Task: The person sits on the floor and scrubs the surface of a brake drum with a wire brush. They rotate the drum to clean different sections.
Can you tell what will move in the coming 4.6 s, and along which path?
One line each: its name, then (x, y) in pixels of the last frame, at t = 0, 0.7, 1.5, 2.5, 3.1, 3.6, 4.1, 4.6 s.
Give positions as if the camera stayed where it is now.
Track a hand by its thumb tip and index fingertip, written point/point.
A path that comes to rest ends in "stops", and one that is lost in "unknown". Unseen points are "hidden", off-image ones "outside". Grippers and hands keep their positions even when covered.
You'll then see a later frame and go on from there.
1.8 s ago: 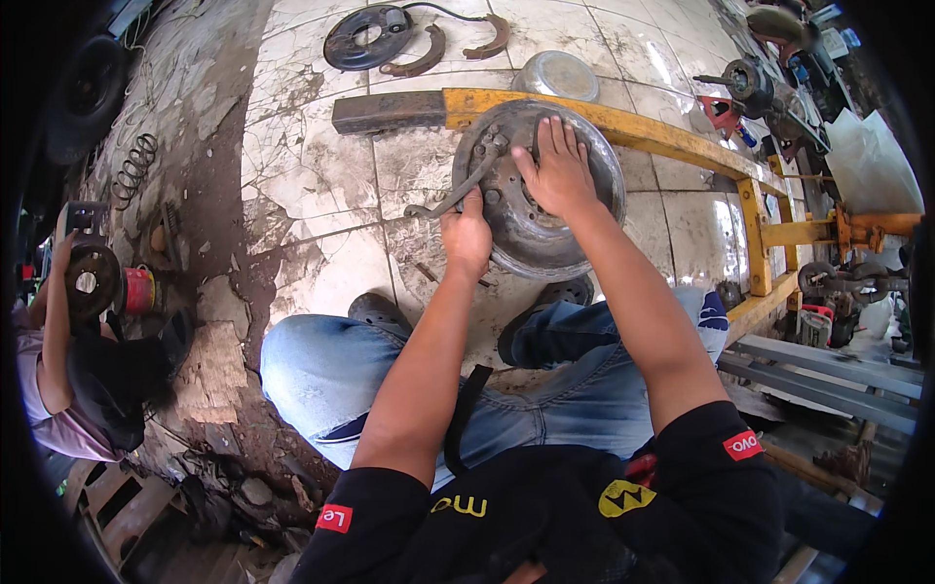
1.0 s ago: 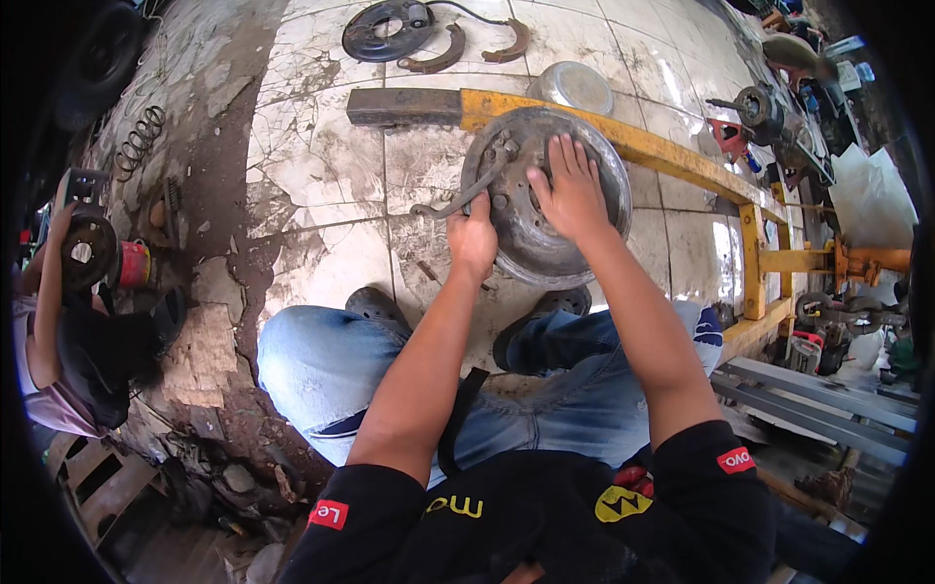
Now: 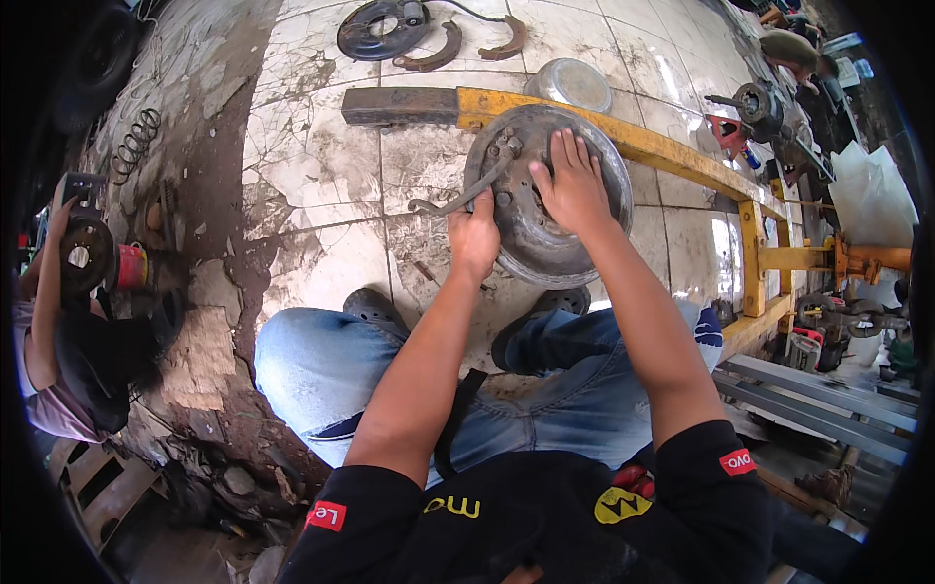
small piece of sandpaper: hidden hidden (555, 167) (557, 163) (550, 137) (534, 157) (558, 169) hidden
left hand: (485, 186)/(473, 189) (492, 186)/(482, 188) (493, 185)/(483, 184) (477, 182)/(469, 182) (468, 177)/(468, 182) (467, 178)/(472, 177) (501, 179)/(491, 175) (512, 186)/(499, 185)
right hand: (533, 167)/(560, 137) (543, 161)/(567, 134) (534, 185)/(560, 145) (535, 181)/(556, 141) (523, 163)/(545, 126) (519, 175)/(542, 139) (529, 182)/(560, 148) (537, 165)/(571, 134)

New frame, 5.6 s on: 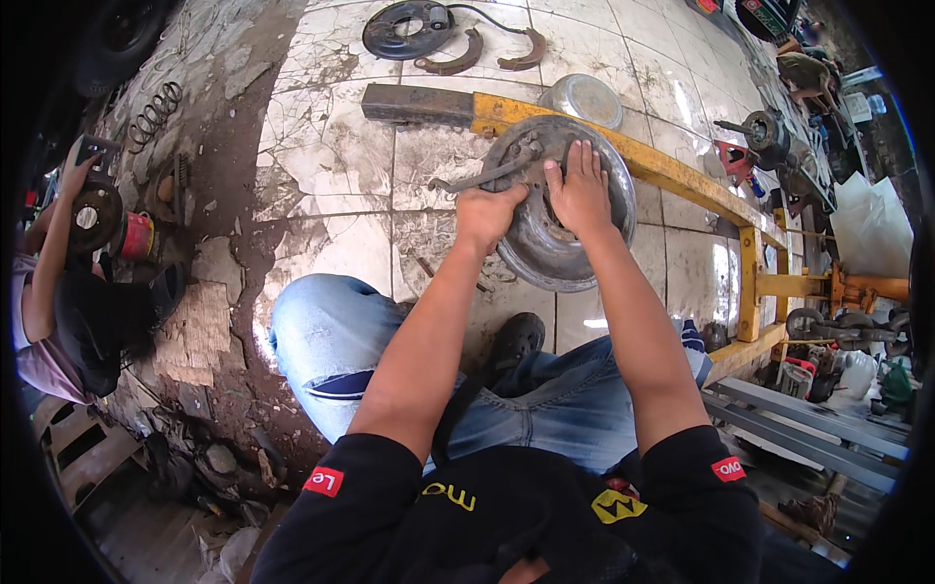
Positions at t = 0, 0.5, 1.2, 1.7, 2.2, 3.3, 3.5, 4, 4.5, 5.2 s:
small piece of sandpaper: hidden (563, 179) (567, 175) (570, 159) (562, 153) (559, 172) (569, 154) (564, 174) (567, 152) (564, 156)
left hand: (523, 188)/(512, 193) (521, 189)/(509, 193) (520, 190)/(508, 196) (521, 190)/(509, 194) (514, 186)/(502, 190) (525, 194)/(511, 185) (529, 193)/(514, 186) (518, 188)/(503, 186) (510, 189)/(498, 181) (508, 185)/(497, 180)

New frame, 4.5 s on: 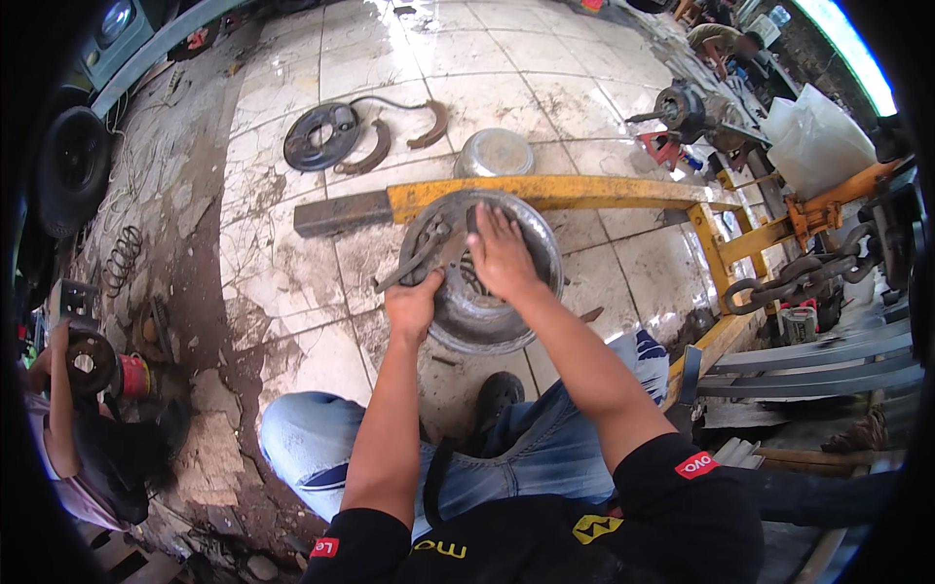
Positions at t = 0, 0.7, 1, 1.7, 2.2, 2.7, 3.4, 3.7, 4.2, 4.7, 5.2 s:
small piece of sandpaper: (479, 220) (477, 226) (476, 221) (485, 225) (488, 229) (507, 256) (492, 243) (498, 244) (498, 242) (491, 244) (487, 244)
right hand: (475, 238)/(486, 208) (472, 246)/(484, 213) (470, 243)/(479, 212) (478, 247)/(489, 213) (481, 249)/(489, 217) (491, 271)/(509, 237) (479, 259)/(504, 227) (477, 260)/(503, 226) (477, 260)/(502, 226) (481, 258)/(506, 227) (484, 256)/(506, 226)

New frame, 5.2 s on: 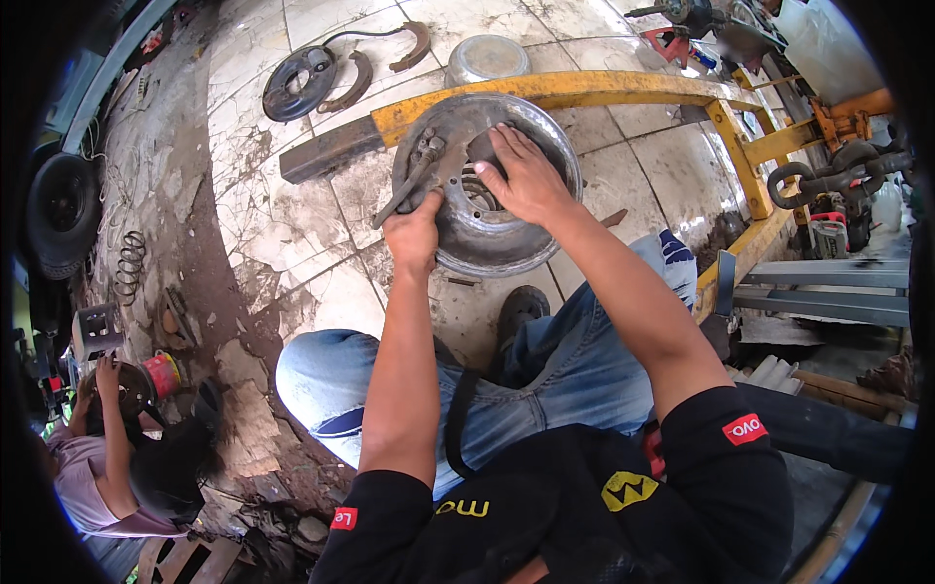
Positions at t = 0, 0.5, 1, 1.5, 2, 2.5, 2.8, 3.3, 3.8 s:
round silver brake backing plate with lever: (486, 184) (488, 181) (489, 184) (491, 184) (493, 182) (494, 178) (494, 180) (481, 181) (478, 149)
small piece of sandpaper: (486, 147) (488, 146) (512, 164) (518, 168) (521, 167) (528, 159) (538, 141) (552, 137) (628, 142)
left hand: (439, 187)/(424, 182) (441, 187)/(427, 180) (440, 187)/(426, 181) (443, 187)/(429, 180) (447, 182)/(441, 186) (431, 169)/(437, 179) (432, 180)/(428, 191) (426, 202)/(444, 195) (419, 198)/(425, 190)
right hand: (485, 160)/(506, 127) (474, 164)/(502, 127) (490, 178)/(535, 148) (497, 187)/(537, 151) (506, 186)/(538, 147) (516, 185)/(541, 149) (544, 146)/(548, 148) (564, 138)/(560, 130) (638, 130)/(631, 138)

